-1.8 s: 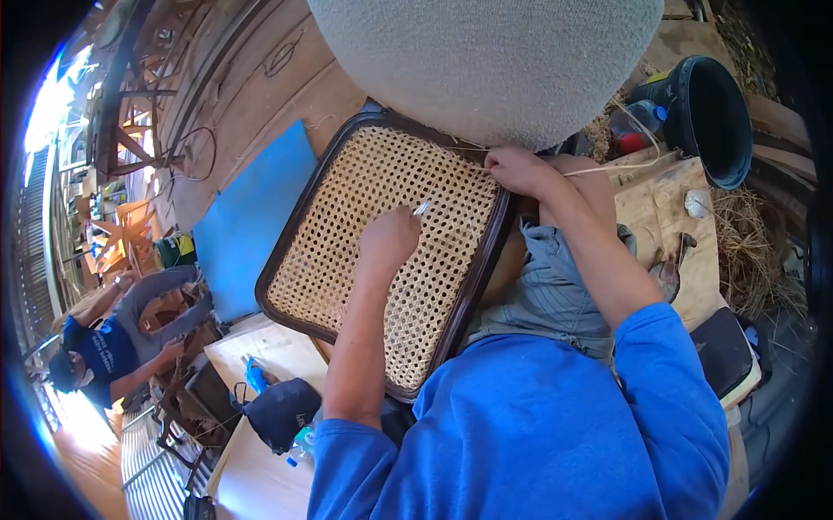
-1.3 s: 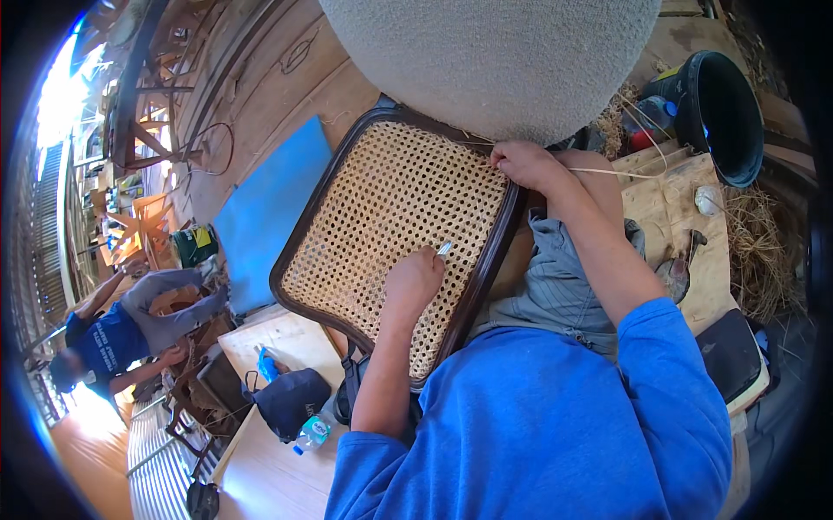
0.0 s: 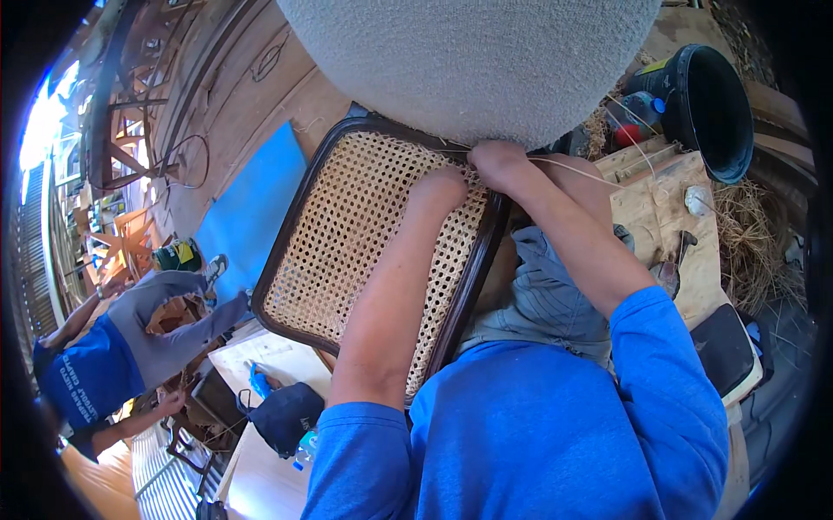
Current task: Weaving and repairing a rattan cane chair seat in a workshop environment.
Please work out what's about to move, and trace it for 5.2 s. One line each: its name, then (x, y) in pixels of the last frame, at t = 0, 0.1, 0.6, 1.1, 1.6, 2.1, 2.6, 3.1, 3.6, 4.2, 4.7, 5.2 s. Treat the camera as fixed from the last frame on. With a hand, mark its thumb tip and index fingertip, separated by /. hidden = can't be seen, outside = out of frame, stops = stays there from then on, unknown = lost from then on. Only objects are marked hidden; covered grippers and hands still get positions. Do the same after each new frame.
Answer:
small knife with dark handle: hidden hidden hidden hidden (419, 192) (431, 189) (443, 186) (454, 184) (408, 206) (436, 191) (447, 183) (443, 182)
long thin rattan strand: (588, 174) (582, 166) (591, 160) (564, 154) (563, 134) (562, 141) (560, 142) (556, 142) (552, 145) (544, 147) stops
left hand: (451, 190)/(449, 192) (452, 190)/(450, 193) (462, 190)/(458, 197) (464, 182)/(460, 183) (416, 196)/(401, 202) (436, 189)/(434, 191) (448, 192)/(446, 196) (438, 191)/(434, 196) (402, 212)/(394, 220) (428, 193)/(416, 199) (442, 199)/(438, 202) (435, 197)/(427, 204)
right hand: (482, 169)/(479, 167) (484, 169)/(479, 166) (487, 166)/(481, 163) (477, 163)/(478, 159) (447, 178)/(447, 174) (463, 168)/(468, 163) (469, 161)/(472, 161) (468, 176)/(462, 173) (472, 176)/(468, 175) (460, 177)/(462, 174) (466, 173)/(467, 170) (462, 179)/(464, 172)

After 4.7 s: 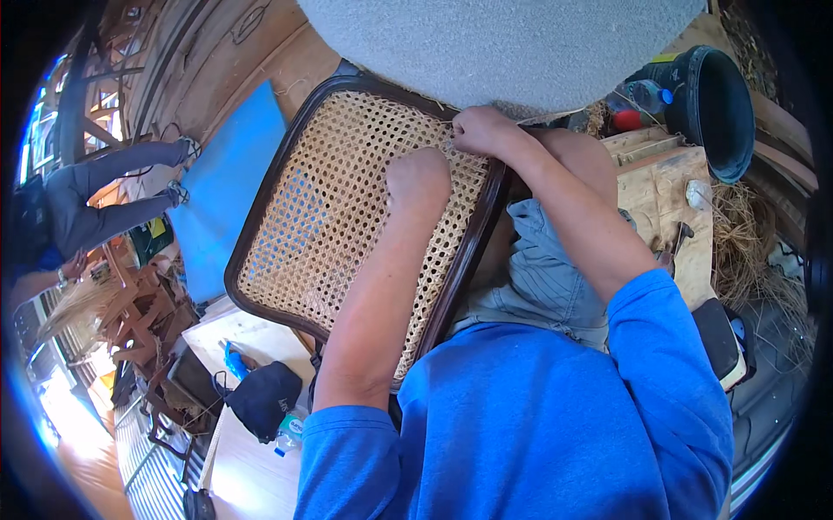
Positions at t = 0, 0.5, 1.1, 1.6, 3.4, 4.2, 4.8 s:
small knife with dark handle: (441, 151) (437, 150) (429, 158) (434, 131) hidden (172, 287) (233, 245)
long thin rattan strand: (547, 122) (546, 123) (571, 128) (566, 129) (477, 143) (379, 177) (407, 160)
left hand: (435, 168)/(430, 171) (428, 166)/(418, 173) (424, 167)/(413, 155) (459, 135)/(452, 154) (315, 217)/(306, 226) (177, 289)/(173, 292) (298, 185)/(294, 178)
right hand: (462, 142)/(462, 139) (457, 148)/(459, 140) (486, 140)/(494, 131) (490, 139)/(486, 132) (534, 104)/(541, 109) (510, 136)/(514, 133) (544, 126)/(550, 126)

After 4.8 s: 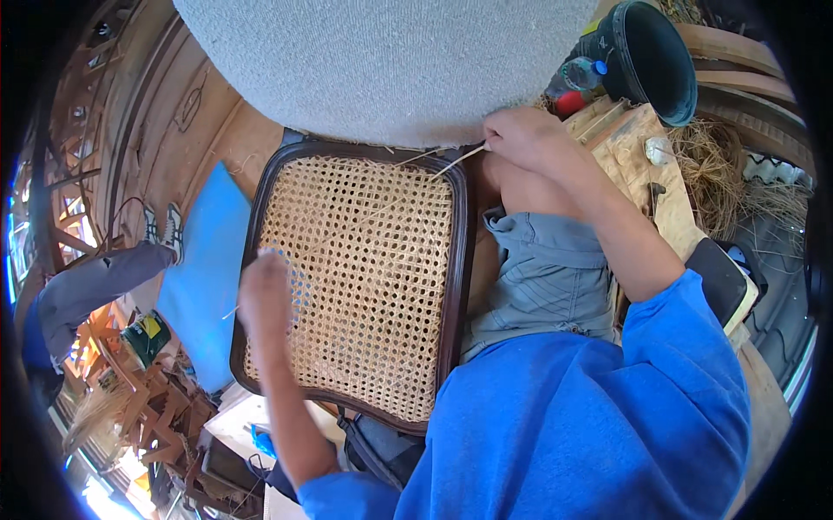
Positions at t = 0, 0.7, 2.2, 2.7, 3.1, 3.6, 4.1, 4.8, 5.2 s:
small knife with dark handle: (230, 335) (335, 237) (454, 194) (455, 192) (455, 191) (455, 190) (478, 176) (457, 145) (457, 169)
long thin rattan strand: (371, 214) (360, 221) (333, 240) (338, 238) (339, 238) (340, 236) (343, 235) (338, 241) (336, 239)
left hand: (276, 265)/(270, 259) (345, 239)/(331, 249) (405, 171)/(409, 173) (413, 188)/(413, 184) (418, 187)/(415, 185) (423, 195)/(419, 190) stops
right hand: (491, 141)/(497, 138) (501, 137)/(503, 136) (453, 203)/(461, 207) (453, 199)/(461, 206) (454, 199)/(465, 207) (454, 194)/(462, 204) (482, 178)/(472, 186) (467, 160)/(463, 151) (472, 164)/(472, 166)

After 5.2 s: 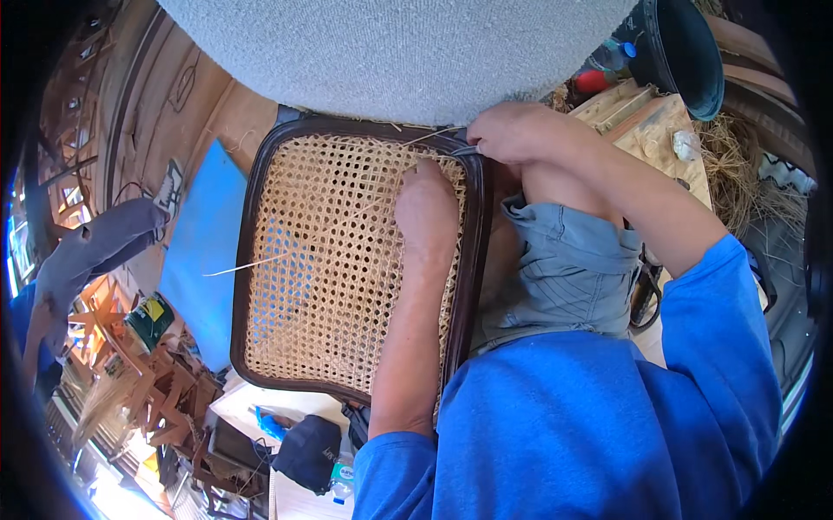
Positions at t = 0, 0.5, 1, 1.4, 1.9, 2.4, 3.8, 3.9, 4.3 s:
small knife with dark handle: (471, 149) (467, 152) (463, 154) (463, 154) (459, 133) (445, 145) (453, 134) stops
long thin rattan strand: (338, 225) (342, 223) (343, 221) (342, 222) (338, 222) (334, 227) (334, 227) (337, 226) (336, 247)
left hand: (436, 175)/(430, 174) (441, 172)/(430, 178) (437, 171)/(432, 177) (436, 170)/(430, 169) (448, 170)/(433, 160) (439, 171)/(434, 168) (441, 160)/(429, 158) (428, 172)/(412, 170) (394, 195)/(379, 205)
right hand: (489, 146)/(488, 147) (483, 149)/(475, 146) (488, 152)/(492, 156) (487, 153)/(489, 157) (476, 138)/(474, 125) (466, 149)/(459, 145) (472, 141)/(472, 131) (474, 140)/(474, 131) (477, 135)/(474, 129)

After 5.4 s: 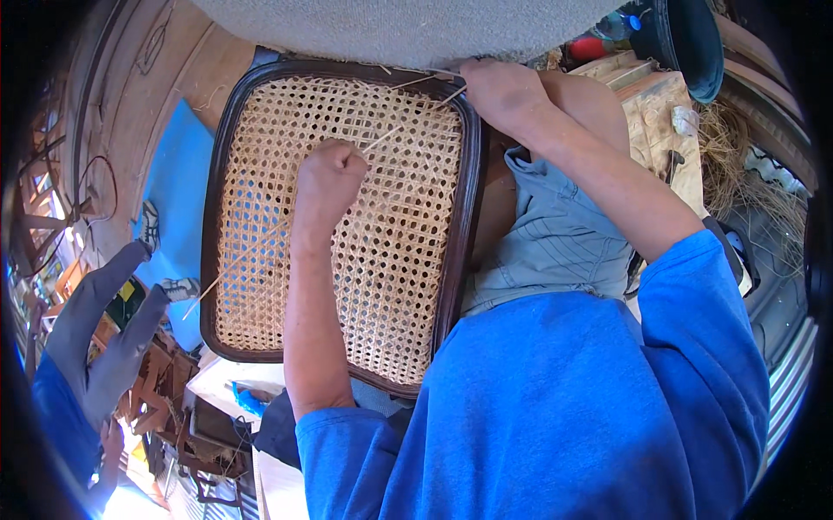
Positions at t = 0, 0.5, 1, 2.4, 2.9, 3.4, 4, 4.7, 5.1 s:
small knife with dark handle: (454, 75) (452, 72) (572, 111) (465, 115) (460, 109) hidden hidden hidden hidden
long thin rattan strand: (325, 182) (323, 171) (332, 177) (310, 185) (304, 185) (299, 185) (285, 186) (301, 179) (304, 177)
left hand: (354, 159)/(357, 162) (362, 155)/(339, 163) (368, 153)/(360, 162) (365, 164)/(363, 172) (366, 163)/(364, 173) (368, 159)/(369, 163) (346, 148)/(337, 146) (365, 146)/(366, 160) (367, 148)/(365, 157)
right hand: (472, 82)/(474, 76) (475, 87)/(471, 82) (553, 128)/(542, 117) (483, 144)/(478, 116) (485, 147)/(477, 113) (475, 137)/(473, 120) (466, 134)/(484, 136) (483, 131)/(483, 112) (480, 139)/(474, 112)

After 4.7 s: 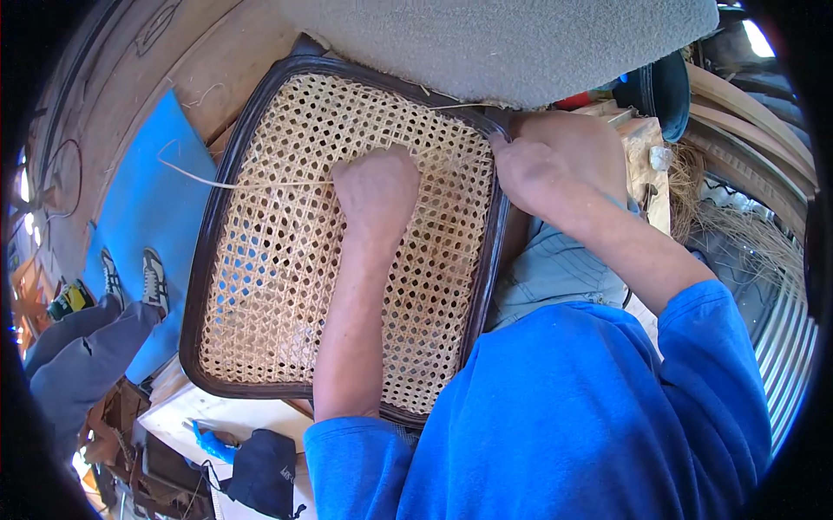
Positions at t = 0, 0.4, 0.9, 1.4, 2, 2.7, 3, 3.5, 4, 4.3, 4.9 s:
long thin rattan strand: (325, 182) (330, 179) (330, 178) (328, 180) (346, 178) stops
left hand: (396, 158)/(393, 173) (400, 160)/(392, 170) (401, 159)/(394, 169) (402, 157)/(394, 170) (466, 166)/(458, 131) (495, 172)/(476, 140) (522, 216)/(503, 177) (515, 233)/(510, 202) (521, 231)/(517, 201) (524, 230)/(518, 202) (515, 212)/(503, 185)
right hand: (510, 157)/(505, 142) (509, 164)/(500, 140) (516, 168)/(505, 138) (511, 164)/(519, 173) (523, 153)/(517, 129) (534, 161)/(524, 138) (539, 165)/(527, 140) (544, 167)/(525, 150) (545, 165)/(525, 143) (541, 142)/(522, 128) (547, 177)/(531, 151)

